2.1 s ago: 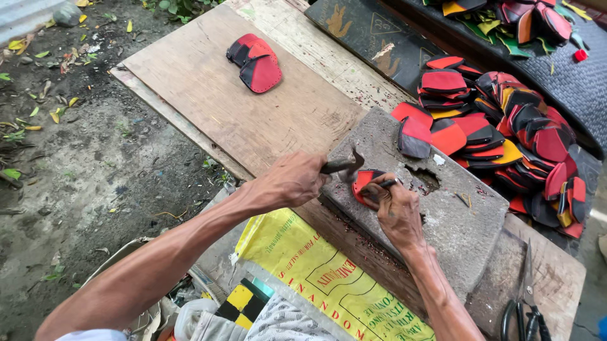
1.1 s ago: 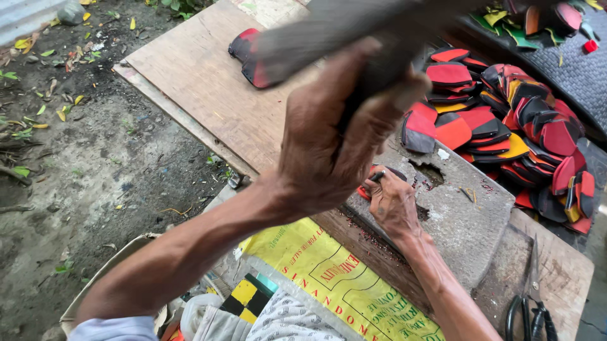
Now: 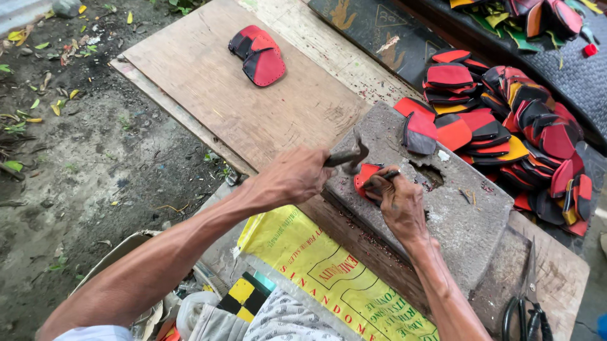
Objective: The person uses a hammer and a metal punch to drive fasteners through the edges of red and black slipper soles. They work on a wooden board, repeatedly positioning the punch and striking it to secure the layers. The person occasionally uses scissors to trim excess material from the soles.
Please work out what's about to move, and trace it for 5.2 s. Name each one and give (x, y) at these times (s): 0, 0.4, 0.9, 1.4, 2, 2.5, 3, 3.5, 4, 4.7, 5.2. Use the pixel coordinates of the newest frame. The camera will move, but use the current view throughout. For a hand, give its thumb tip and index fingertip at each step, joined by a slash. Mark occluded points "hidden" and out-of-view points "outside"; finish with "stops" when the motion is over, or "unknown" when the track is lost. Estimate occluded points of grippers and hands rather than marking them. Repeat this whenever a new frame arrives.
claw hammer: (345, 157) (375, 131) (402, 51) (373, 152) (374, 145) (392, 144) (383, 165) (374, 153) (425, 60) (343, 170) (351, 136)
left hand: (332, 172)/(320, 169) (365, 151)/(349, 150) (394, 104)/(384, 102) (353, 164)/(345, 159) (363, 162)/(346, 157) (380, 156)/(363, 155) (363, 179)/(348, 167) (361, 170)/(350, 161) (418, 126)/(407, 116) (326, 181)/(319, 174) (336, 154)/(323, 150)

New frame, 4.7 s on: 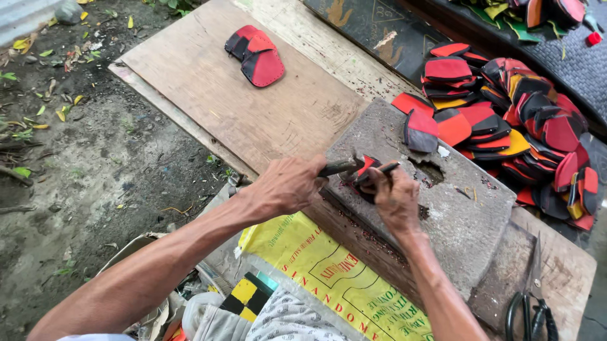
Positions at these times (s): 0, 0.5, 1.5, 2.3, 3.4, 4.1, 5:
claw hammer: (340, 168) (346, 134) (377, 142) (396, 71) (339, 156) (409, 95) (366, 130)
left hand: (323, 179)/(316, 172) (332, 152)/(319, 148) (345, 162)/(340, 156) (404, 122)/(394, 130) (321, 167)/(318, 163) (392, 124)/(376, 122) (355, 147)/(342, 141)

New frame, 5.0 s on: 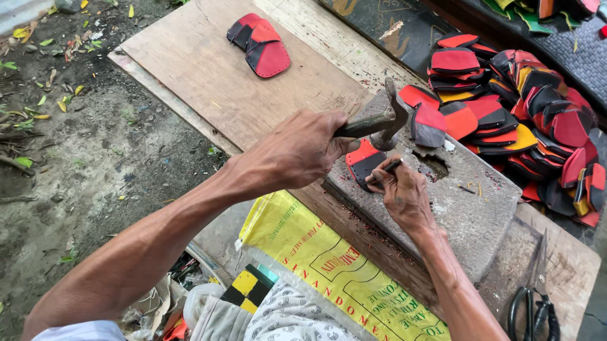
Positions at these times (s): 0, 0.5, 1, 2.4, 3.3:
claw hammer: (368, 125) (419, 37) (352, 153) (347, 117) (382, 132)
metal punch: (389, 168) (381, 171) (402, 168) (388, 163) (379, 166)
red and black leather sole piece: (366, 163) (368, 181) (368, 174) (375, 163) (377, 164)
left hand: (356, 143)/(343, 137) (408, 97)/(395, 95) (338, 166)/(325, 160) (342, 135)/(323, 133) (376, 143)/(354, 146)

